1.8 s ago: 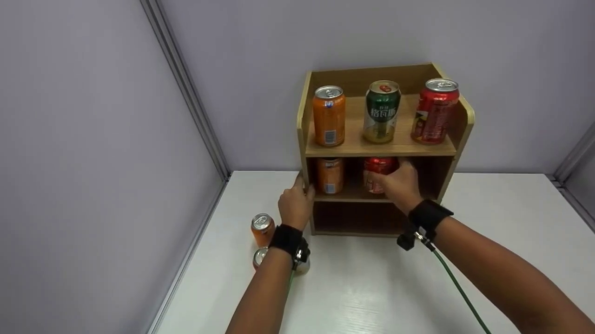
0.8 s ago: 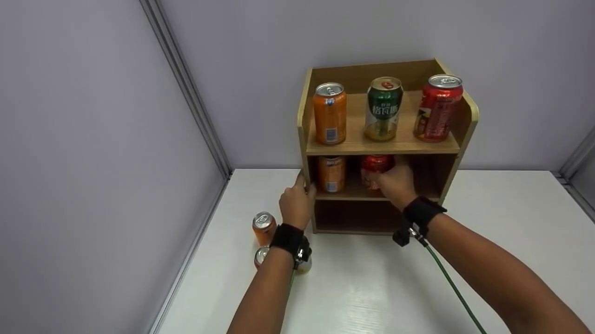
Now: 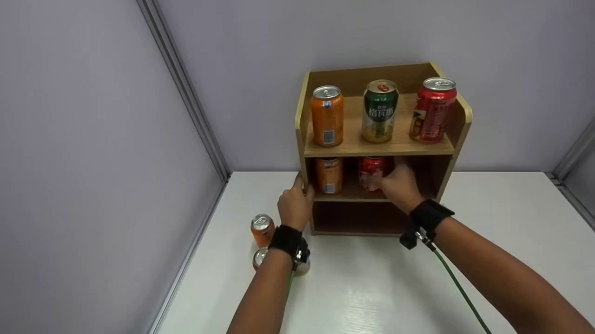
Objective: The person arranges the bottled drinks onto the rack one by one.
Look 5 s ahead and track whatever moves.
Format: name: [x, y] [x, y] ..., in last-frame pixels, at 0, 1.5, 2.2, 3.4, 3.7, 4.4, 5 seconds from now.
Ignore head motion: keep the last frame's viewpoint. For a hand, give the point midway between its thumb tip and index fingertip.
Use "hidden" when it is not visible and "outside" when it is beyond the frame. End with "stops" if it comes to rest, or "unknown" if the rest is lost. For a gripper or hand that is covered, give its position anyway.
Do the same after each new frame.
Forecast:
red drink can: [260, 262] [260, 262] [260, 262] [260, 262] [260, 262] [260, 262] [286, 264]
left hand: [309, 179] [309, 181] [308, 182] [300, 191] [293, 210] [275, 253] [271, 260]
right hand: [373, 163] [463, 196] [418, 210] stops

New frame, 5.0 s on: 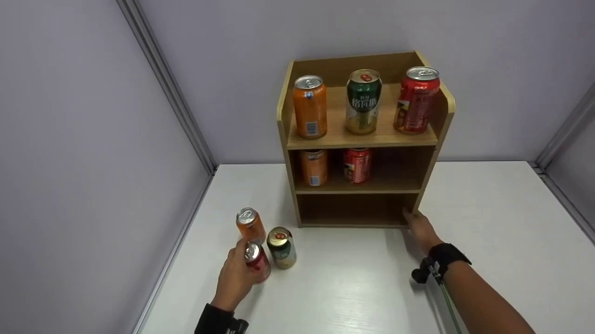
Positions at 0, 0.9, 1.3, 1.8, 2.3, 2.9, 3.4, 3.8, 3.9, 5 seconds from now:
red drink can: [258, 263] [258, 259] [274, 245] [310, 230] [346, 216] [374, 199] [398, 186] [405, 178] [402, 174] [407, 165]
left hand: [257, 253] [256, 249] [267, 236] [306, 224] [344, 210] [373, 193] [396, 179] [404, 171] [402, 168] [411, 156]

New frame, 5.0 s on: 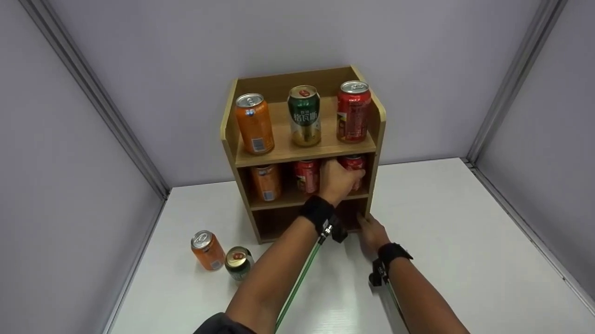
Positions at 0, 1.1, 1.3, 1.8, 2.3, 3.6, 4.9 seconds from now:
left hand: [357, 163] [359, 172] [357, 171] [347, 169] [345, 172] [303, 219] [240, 259]

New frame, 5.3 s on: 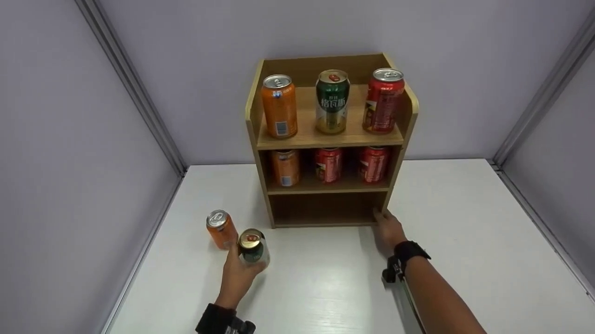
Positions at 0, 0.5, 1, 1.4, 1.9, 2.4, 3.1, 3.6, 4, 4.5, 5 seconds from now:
green and gold drink can: [254, 249] [253, 248] [258, 245] [277, 233] [314, 222] [330, 213] [341, 206] [347, 204] stops
left hand: [253, 246] [255, 248] [261, 246] [280, 235] [316, 223] [331, 215] [342, 207] [353, 204] stops

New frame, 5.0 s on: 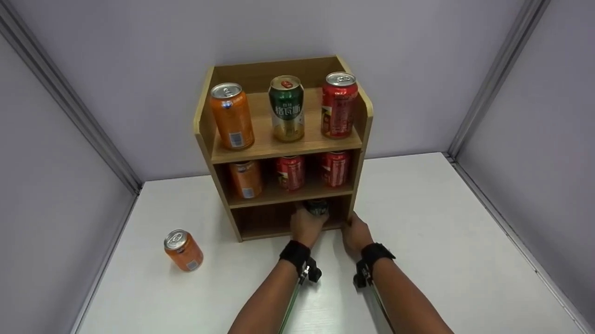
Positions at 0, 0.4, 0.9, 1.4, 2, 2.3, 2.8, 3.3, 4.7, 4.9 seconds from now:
left hand: [321, 209] [318, 206] [320, 210] [318, 210] [310, 213] [290, 219] [257, 226] [220, 221] [179, 251] [184, 246]

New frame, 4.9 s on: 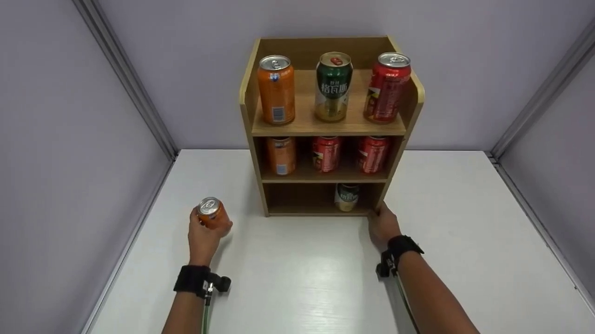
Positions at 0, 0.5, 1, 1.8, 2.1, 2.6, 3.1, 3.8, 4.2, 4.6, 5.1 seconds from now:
orange soda can: [214, 215] [214, 215] [218, 219] [249, 216] [263, 213] [290, 208] [298, 199] [300, 194] stops
left hand: [215, 213] [217, 213] [221, 218] [251, 215] [266, 212] [293, 207] [301, 199] [302, 190] [300, 188] stops

